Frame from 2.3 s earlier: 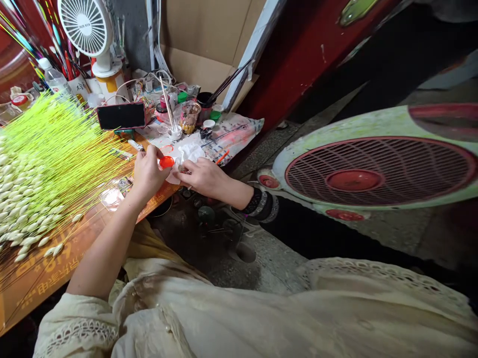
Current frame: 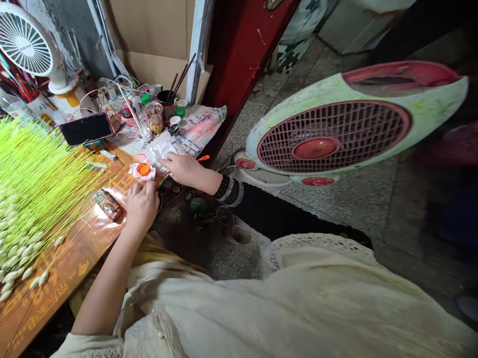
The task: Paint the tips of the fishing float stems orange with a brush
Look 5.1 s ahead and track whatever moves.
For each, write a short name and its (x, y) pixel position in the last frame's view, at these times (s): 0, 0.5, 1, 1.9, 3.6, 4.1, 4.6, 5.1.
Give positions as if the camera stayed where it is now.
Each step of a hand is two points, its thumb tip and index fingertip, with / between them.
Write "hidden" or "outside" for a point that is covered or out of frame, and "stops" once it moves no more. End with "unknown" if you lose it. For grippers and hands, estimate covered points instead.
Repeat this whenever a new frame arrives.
crumpled white tissue: (161, 152) (158, 155) (157, 161) (159, 168) outside hidden hidden hidden
thin orange-tipped paintbrush: (194, 162) (186, 167) (186, 169) (200, 185) hidden hidden (182, 181) (153, 164)
left hand: (156, 194)/(159, 187) (152, 192)/(153, 187) (150, 191)/(153, 186) (156, 181)/(156, 178) outside unknown
right hand: (170, 168)/(161, 162) (164, 173)/(158, 170) (163, 178)/(163, 181) (178, 190)/(169, 186) unknown

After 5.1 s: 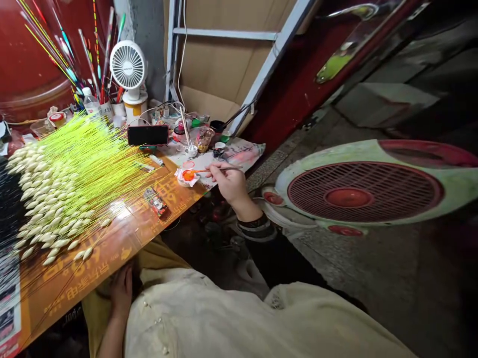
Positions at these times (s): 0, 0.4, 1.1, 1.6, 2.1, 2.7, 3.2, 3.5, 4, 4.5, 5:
thin orange-tipped paintbrush: (214, 170) (221, 168) (218, 169) (214, 165) (209, 163) (207, 163) (207, 163) (208, 162) (209, 162) (210, 162) (214, 162)
left hand: (128, 271)/(132, 266) (157, 263)/(161, 255) (203, 200)/(201, 187) (197, 236)/(207, 230) (176, 247)/(186, 241) stops
right hand: (210, 165)/(208, 170) (216, 162)/(210, 167) (216, 164)/(211, 171) (203, 164)/(201, 171) (198, 163)/(198, 170) (196, 163)/(197, 173) (197, 162)/(199, 174) (195, 163)/(197, 174) (195, 162)/(197, 175) (198, 161)/(199, 174) (206, 157)/(202, 169)

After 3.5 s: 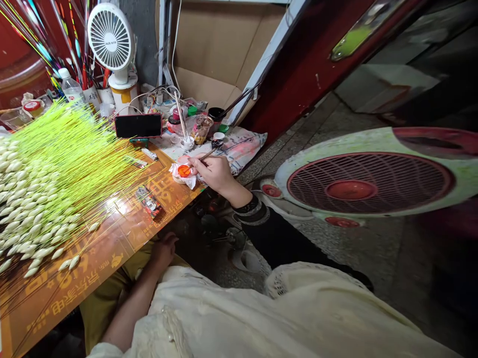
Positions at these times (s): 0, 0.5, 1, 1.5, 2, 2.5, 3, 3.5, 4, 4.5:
right hand: (190, 159)/(192, 171) (190, 158)/(193, 172) (194, 156)/(194, 171) (203, 152)/(198, 165) (193, 156)/(194, 170) (193, 157)/(194, 170) (199, 153)/(198, 167) (195, 160)/(194, 169) stops

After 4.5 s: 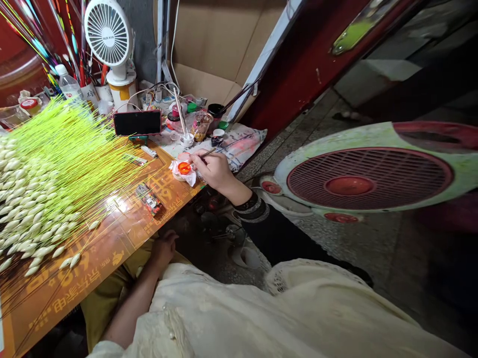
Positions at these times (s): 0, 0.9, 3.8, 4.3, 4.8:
thin orange-tipped paintbrush: (205, 155) (205, 156) hidden (204, 168) (214, 168)

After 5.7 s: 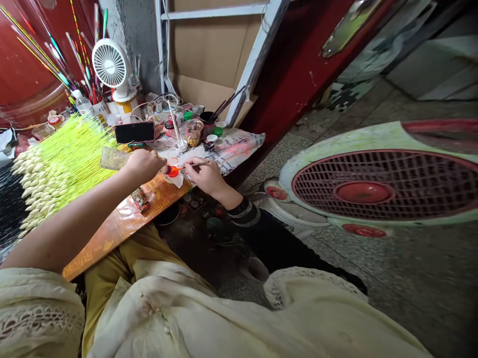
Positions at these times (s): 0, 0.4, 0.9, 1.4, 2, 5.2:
thin orange-tipped paintbrush: (196, 165) (194, 165) (194, 165) (191, 162) (189, 159) (182, 161)
clear squeeze bottle with red cap: (133, 163) (132, 164) (132, 165) (132, 167) (142, 165) hidden
left hand: (160, 171)/(161, 164) (162, 173)/(160, 167) (155, 167)/(158, 167) (153, 170)/(158, 168) (155, 166)/(155, 155) unknown
right hand: (186, 164)/(184, 170) (185, 166)/(182, 170) (184, 165)/(182, 170) (180, 162)/(180, 169) (176, 160)/(179, 168) (170, 161)/(177, 170)

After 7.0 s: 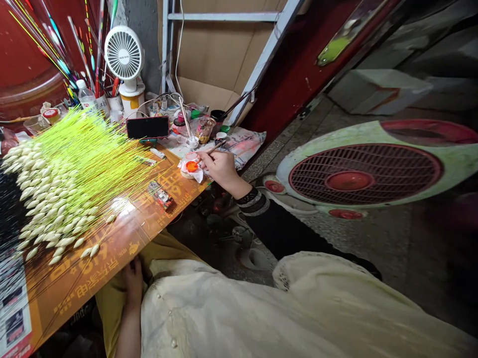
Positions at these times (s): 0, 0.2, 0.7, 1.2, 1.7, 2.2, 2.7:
right hand: (197, 152)/(201, 165) (196, 153)/(198, 166) (194, 153)/(199, 166) (196, 151)/(200, 165) (197, 151)/(202, 166) (196, 151)/(201, 165) (208, 148)/(205, 160)

